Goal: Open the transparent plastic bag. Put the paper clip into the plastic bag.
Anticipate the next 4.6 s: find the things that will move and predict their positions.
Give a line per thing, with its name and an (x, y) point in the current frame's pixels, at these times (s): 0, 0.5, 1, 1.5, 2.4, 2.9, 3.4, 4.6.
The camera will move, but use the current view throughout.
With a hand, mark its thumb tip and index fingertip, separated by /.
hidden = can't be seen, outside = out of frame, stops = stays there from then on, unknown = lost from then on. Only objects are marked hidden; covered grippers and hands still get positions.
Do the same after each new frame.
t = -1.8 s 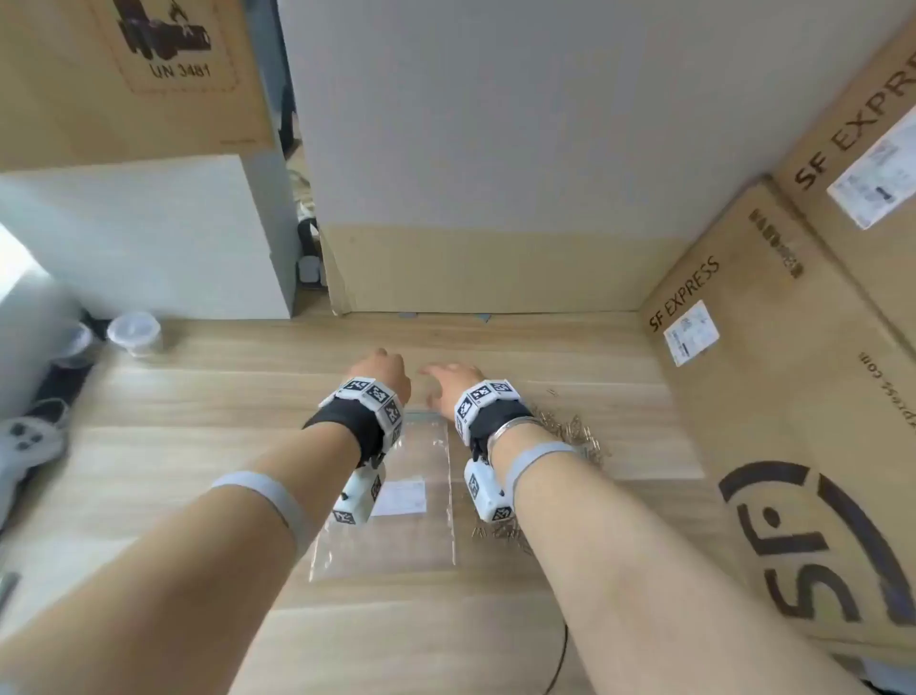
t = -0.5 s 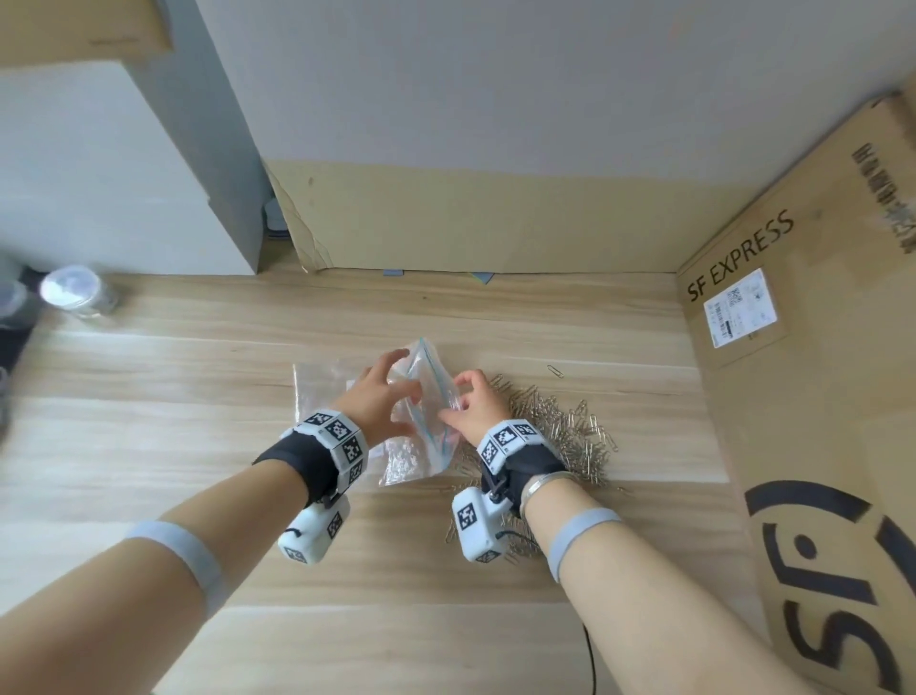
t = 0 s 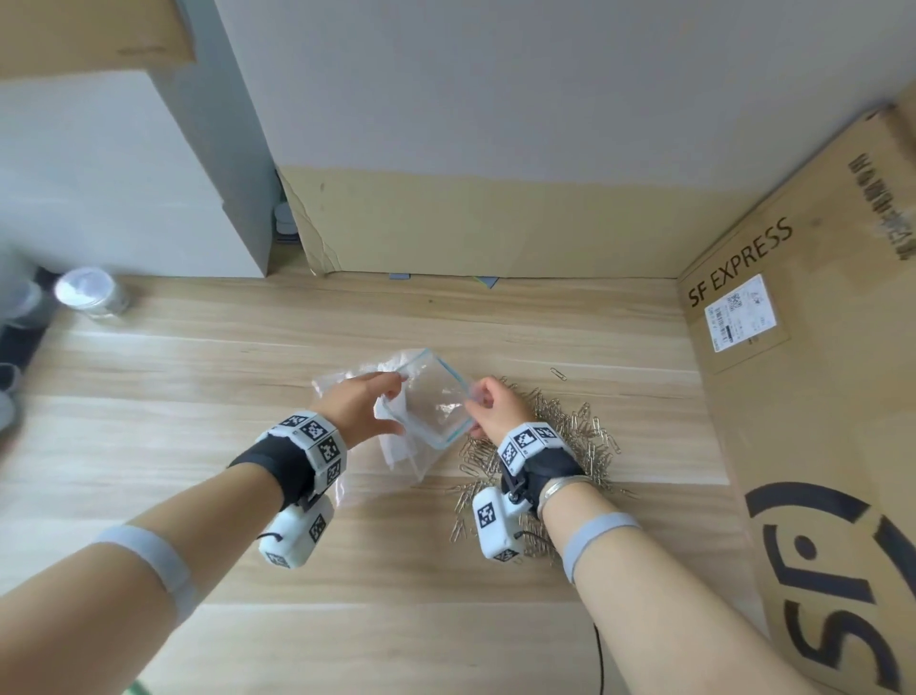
bunch of metal paper clips: (558, 441) (558, 441) (511, 484) (512, 470) (504, 477) (504, 482) (503, 481) (530, 487)
left hand: (404, 431)/(393, 404) (409, 441)/(396, 411) (419, 457)/(416, 413) (425, 456)/(422, 395) (407, 462)/(393, 433) (406, 444)/(394, 418) (395, 452)/(389, 424) (401, 455)/(390, 423)
right hand: (468, 400)/(469, 400) (485, 469)/(511, 396) (500, 445)/(495, 425) (505, 423)/(499, 409) (491, 411)/(492, 378) (484, 512)/(473, 438) (489, 457)/(483, 446) (579, 452)/(594, 421)

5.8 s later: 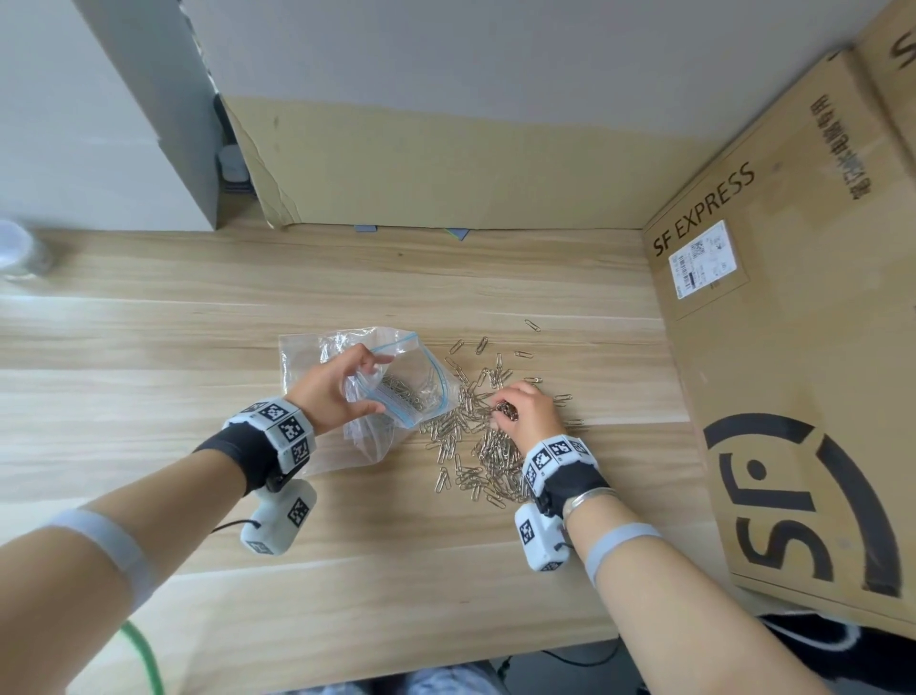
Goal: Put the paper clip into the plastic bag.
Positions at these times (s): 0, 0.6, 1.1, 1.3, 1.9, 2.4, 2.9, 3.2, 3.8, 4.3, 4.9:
bunch of metal paper clips: (487, 437) (450, 372) (459, 436) (459, 436) (459, 436) (471, 439) (469, 442) (483, 446) (475, 341) (475, 440) (475, 440)
left hand: (385, 410)/(379, 377) (385, 411)/(372, 374) (370, 408)/(349, 371) (371, 421)/(326, 312) (352, 395)/(340, 347) (366, 396)/(356, 357) (370, 396)/(360, 353) (374, 395)/(365, 350) (379, 394)/(369, 343) (378, 394)/(367, 342) (371, 387)/(362, 347)
right hand: (493, 414)/(490, 403) (429, 367)/(420, 363) (428, 368)/(441, 330) (433, 369)/(427, 344) (436, 351)/(423, 345) (452, 384)/(451, 343) (441, 457)/(423, 404) (457, 426)/(449, 418) (482, 340)/(468, 337) (421, 343)/(407, 333) (494, 389)/(497, 347)

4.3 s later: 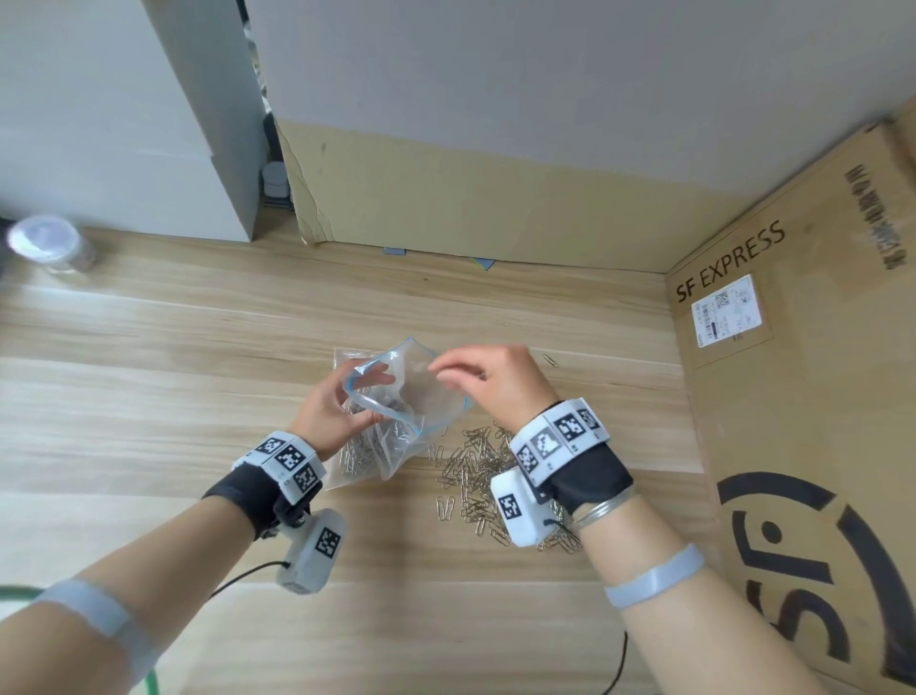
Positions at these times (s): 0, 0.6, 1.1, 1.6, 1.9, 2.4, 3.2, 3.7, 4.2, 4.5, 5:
bunch of metal paper clips: (479, 477) (479, 477) (483, 468) (478, 482) (500, 485) (482, 474) (517, 397) (460, 478) (471, 476) (474, 478) (479, 487)
left hand: (393, 419)/(387, 366) (387, 411)/(382, 370) (379, 406)/(368, 368) (379, 412)/(376, 373) (389, 417)/(389, 376) (390, 420)/(391, 383) (395, 424)/(395, 375) (388, 422)/(386, 375) stops
right hand: (442, 374)/(429, 362) (507, 422)/(513, 380) (477, 392)/(470, 378) (436, 424)/(429, 409) (483, 472)/(474, 415) (483, 471)/(469, 446) (522, 395)/(502, 384) (429, 400)/(406, 387) (464, 434)/(447, 406) (481, 455)/(461, 453) (465, 470)/(452, 467)

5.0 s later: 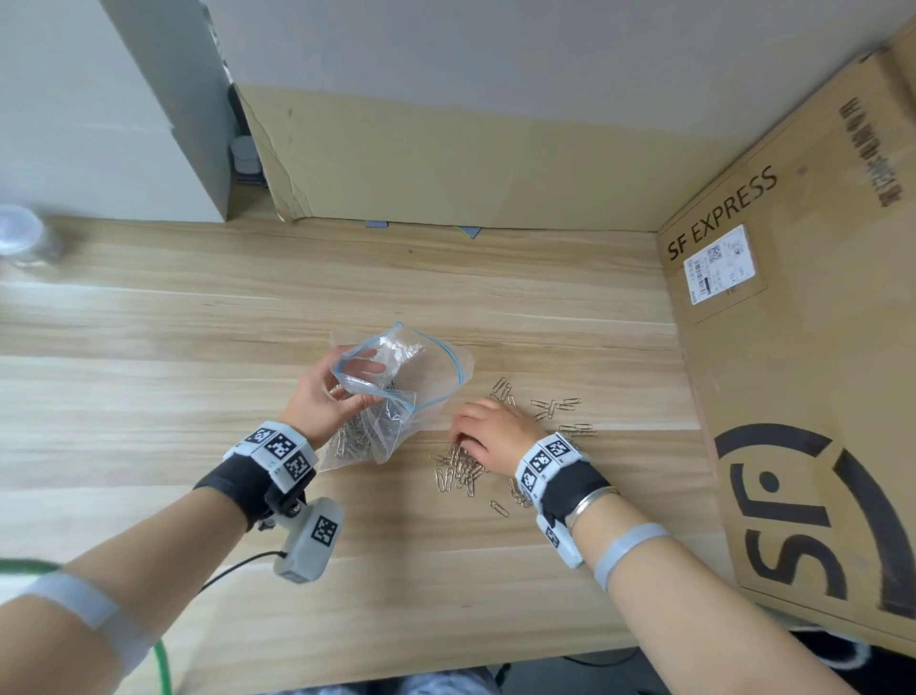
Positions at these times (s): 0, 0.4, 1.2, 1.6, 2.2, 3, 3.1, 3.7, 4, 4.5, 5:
bunch of metal paper clips: (475, 456) (481, 455) (494, 450) (494, 372) (519, 475) (519, 475) (519, 475) (519, 475) (541, 478) (519, 474) (509, 471)
left hand: (383, 396)/(375, 353) (383, 398)/(376, 357) (386, 399)/(379, 359) (393, 402)/(385, 358) stops
right hand: (461, 441)/(449, 438) (473, 495)/(453, 425) (491, 428)/(481, 424) (489, 370)/(476, 367) (473, 339)/(459, 332) (602, 407)/(596, 429) (599, 416)/(592, 437) (609, 440)/(605, 470) (553, 422)/(549, 441) (531, 441)/(535, 467) (498, 509)/(482, 425)

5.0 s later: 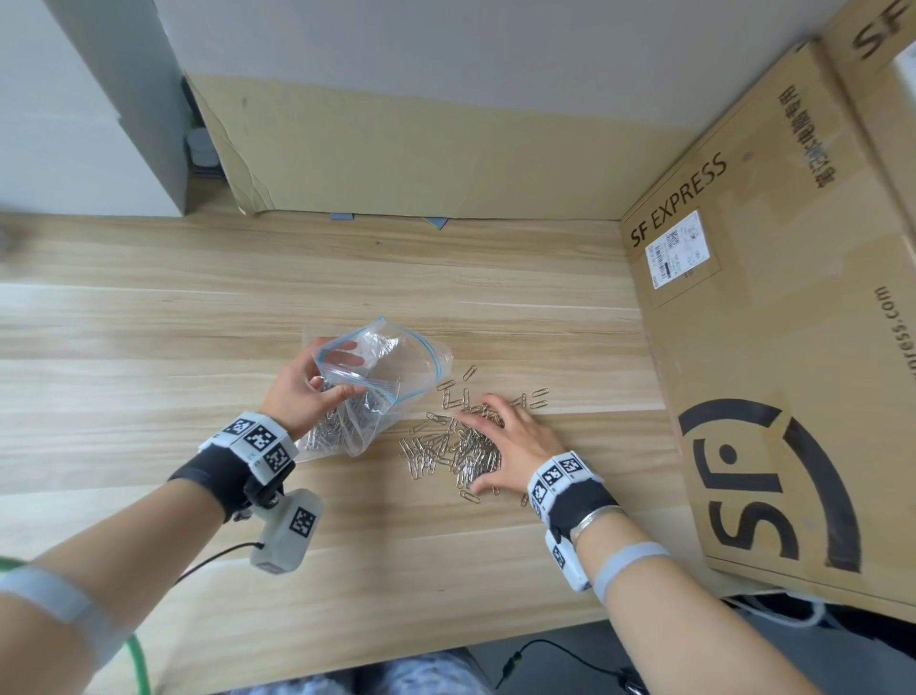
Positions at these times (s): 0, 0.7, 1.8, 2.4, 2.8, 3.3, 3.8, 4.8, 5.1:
bunch of metal paper clips: (472, 449) (474, 435) (452, 444) (452, 444) (456, 445) (458, 442) (447, 449) (415, 348) (443, 448)
right hand: (472, 493)/(454, 411) (480, 425)/(475, 415) (452, 325)/(444, 322) (458, 412)/(449, 400) (450, 408)/(446, 404) (460, 431)/(459, 400) (452, 464)/(442, 429) (407, 358)/(399, 355) (406, 363)/(392, 353)

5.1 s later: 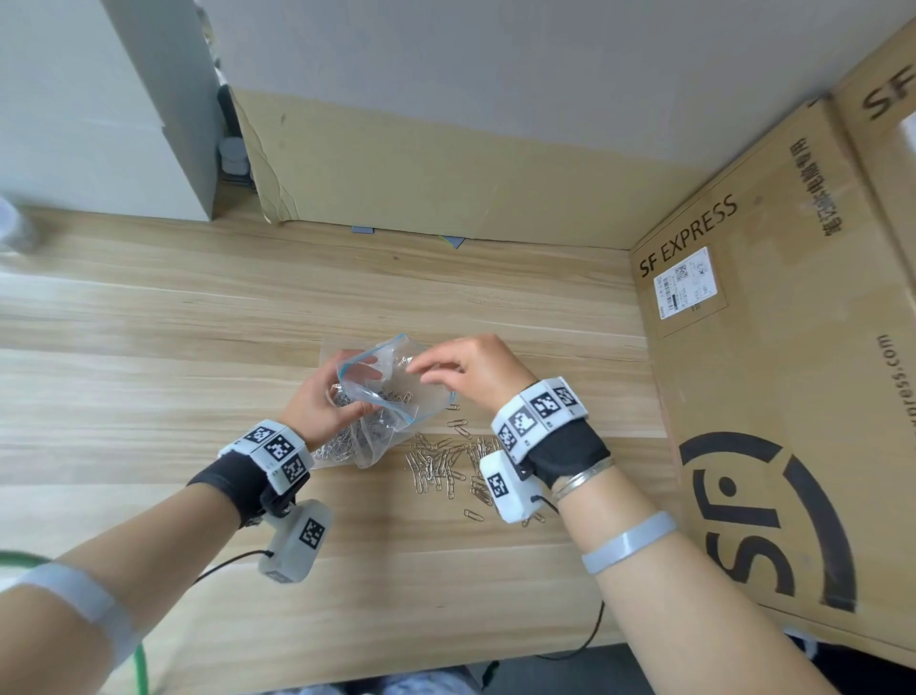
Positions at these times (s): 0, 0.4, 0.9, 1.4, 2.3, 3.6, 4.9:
bunch of metal paper clips: (449, 464) (449, 464) (467, 465) (464, 467) (443, 456) (469, 450) (490, 433)
right hand: (422, 379)/(409, 369) (542, 412)/(533, 395) (499, 440)/(497, 444) (500, 461)/(505, 508) (449, 443)/(439, 459) (445, 408)/(435, 424) (483, 425)/(480, 420)

